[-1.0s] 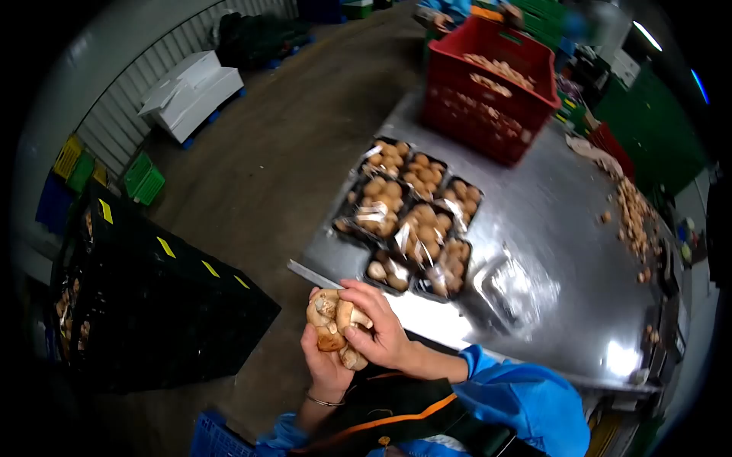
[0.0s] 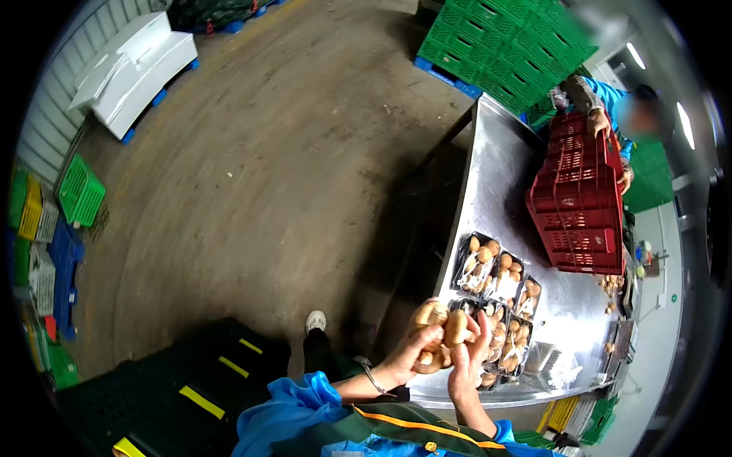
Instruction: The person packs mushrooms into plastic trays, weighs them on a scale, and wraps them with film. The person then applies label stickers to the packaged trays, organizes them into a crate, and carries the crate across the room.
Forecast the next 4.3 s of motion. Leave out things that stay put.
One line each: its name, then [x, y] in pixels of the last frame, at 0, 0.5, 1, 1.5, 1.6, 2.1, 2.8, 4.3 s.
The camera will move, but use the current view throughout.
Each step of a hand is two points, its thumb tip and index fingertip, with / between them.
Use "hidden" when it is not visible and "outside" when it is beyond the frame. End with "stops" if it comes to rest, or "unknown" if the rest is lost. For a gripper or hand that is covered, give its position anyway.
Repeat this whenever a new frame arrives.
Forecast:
handful of brown mushrooms: [438, 335] [428, 307] [422, 188] [433, 132] [437, 128] [439, 128] [442, 71] [515, 88]
left hand: [440, 329]/[441, 304] [435, 301]/[434, 283] [430, 201]/[431, 189] [435, 145]/[435, 147] [435, 136]/[436, 141] [442, 130]/[442, 144] [445, 70]/[446, 81] [520, 89]/[515, 94]
right hand: [461, 345]/[479, 315] [428, 321]/[463, 294] [399, 206]/[450, 190] [426, 135]/[461, 131] [431, 127]/[462, 124] [440, 129]/[464, 140] [443, 71]/[454, 80] [482, 64]/[479, 67]

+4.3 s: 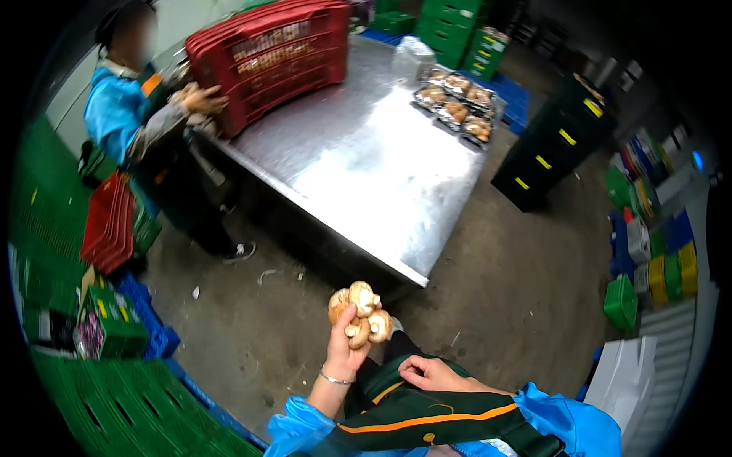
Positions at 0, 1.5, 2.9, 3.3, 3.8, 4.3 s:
handful of brown mushrooms: [359, 313] [532, 121] [472, 50] [449, 52] [434, 47] [402, 39]
left hand: [354, 306]/[368, 297] [533, 119]/[533, 123] [473, 48]/[472, 51] [446, 48]/[445, 52] [424, 44]/[423, 48] [398, 37]/[395, 39]
right hand: [406, 373]/[406, 368] [516, 165]/[514, 169] [486, 78]/[483, 79] [462, 60]/[458, 62] [436, 45]/[433, 48] [401, 43]/[402, 46]

